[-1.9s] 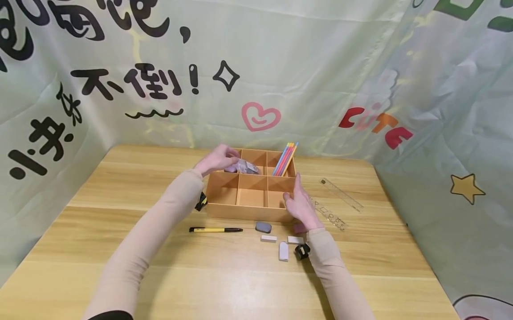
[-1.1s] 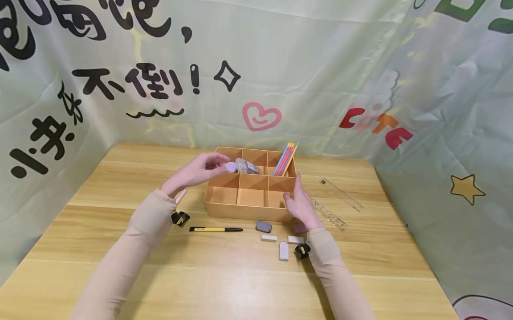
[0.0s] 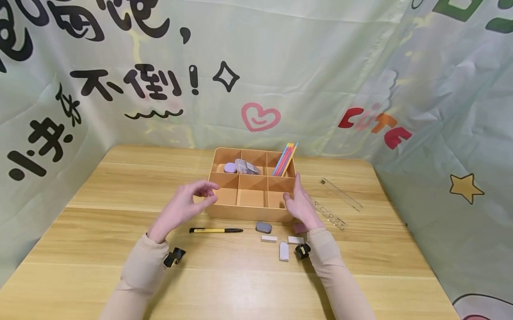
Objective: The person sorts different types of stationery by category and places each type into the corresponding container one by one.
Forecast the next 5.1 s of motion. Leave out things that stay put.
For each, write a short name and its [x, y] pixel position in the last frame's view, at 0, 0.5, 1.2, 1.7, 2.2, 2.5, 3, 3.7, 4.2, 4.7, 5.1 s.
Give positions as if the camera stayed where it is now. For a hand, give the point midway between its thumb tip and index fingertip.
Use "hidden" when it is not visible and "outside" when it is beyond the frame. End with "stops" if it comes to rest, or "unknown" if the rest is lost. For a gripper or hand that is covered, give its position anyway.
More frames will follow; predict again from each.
left hand: [220, 195] [220, 218] [213, 231] [213, 232] [210, 233] [209, 233] [206, 231] [205, 235] [205, 237] [202, 239] [199, 239]

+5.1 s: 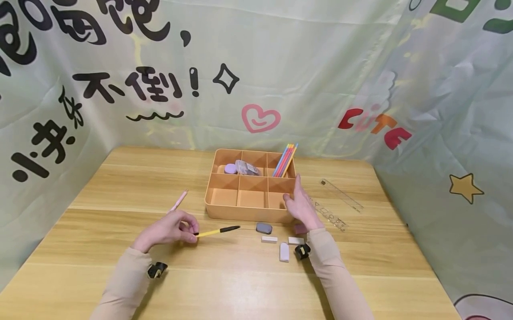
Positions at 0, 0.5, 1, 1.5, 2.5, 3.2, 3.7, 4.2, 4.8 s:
yellow and black pen: [213, 232] [210, 218] [207, 194] [204, 187] [215, 195] [218, 196] [218, 197] stops
left hand: [200, 240] [197, 229] [196, 207] [194, 195] [213, 198] [214, 200] [215, 201] [215, 200] [180, 202]

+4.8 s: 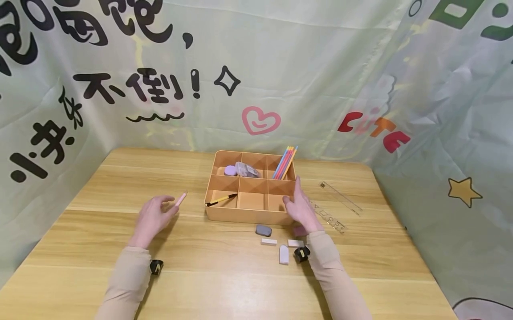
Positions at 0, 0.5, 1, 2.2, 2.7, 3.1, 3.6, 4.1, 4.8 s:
pink pen: [178, 204] [178, 204] [171, 212] [170, 205] [167, 195] [169, 190] [170, 185] [176, 180] [192, 184]
left hand: [180, 203] [166, 219] [167, 226] [168, 217] [165, 208] [166, 202] [167, 193] [171, 188] [188, 189]

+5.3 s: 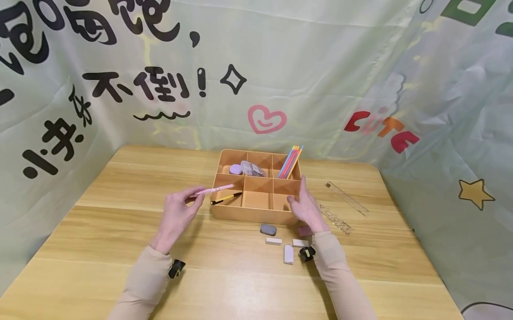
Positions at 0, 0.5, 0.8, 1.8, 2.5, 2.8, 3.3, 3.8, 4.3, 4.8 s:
pink pen: [210, 191] [218, 191] [223, 191] [227, 196] stops
left hand: [208, 193] [217, 193] [221, 193] [225, 187] [231, 183] stops

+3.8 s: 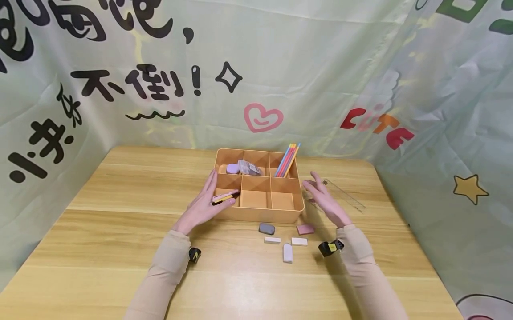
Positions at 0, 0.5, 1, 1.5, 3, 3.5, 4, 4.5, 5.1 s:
pink eraser: [305, 229] [305, 229] [305, 229] [305, 229] [305, 229] [304, 229] [304, 229] [307, 225] [317, 211]
right hand: [313, 176] [325, 178] [331, 185] [328, 198] [307, 231] [307, 232] [306, 233] [309, 229] [321, 214]

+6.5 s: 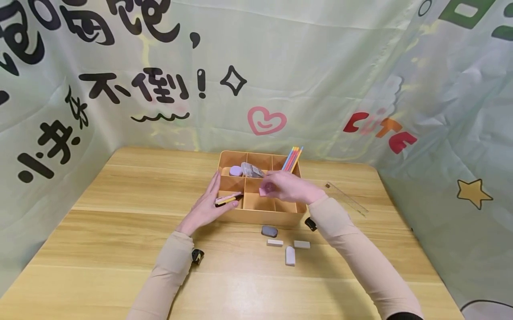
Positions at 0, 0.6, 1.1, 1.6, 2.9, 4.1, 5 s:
pink eraser: [265, 191] [257, 202] stops
right hand: [267, 195] [260, 203] [259, 205] [260, 204] [269, 195] [303, 234] [303, 244]

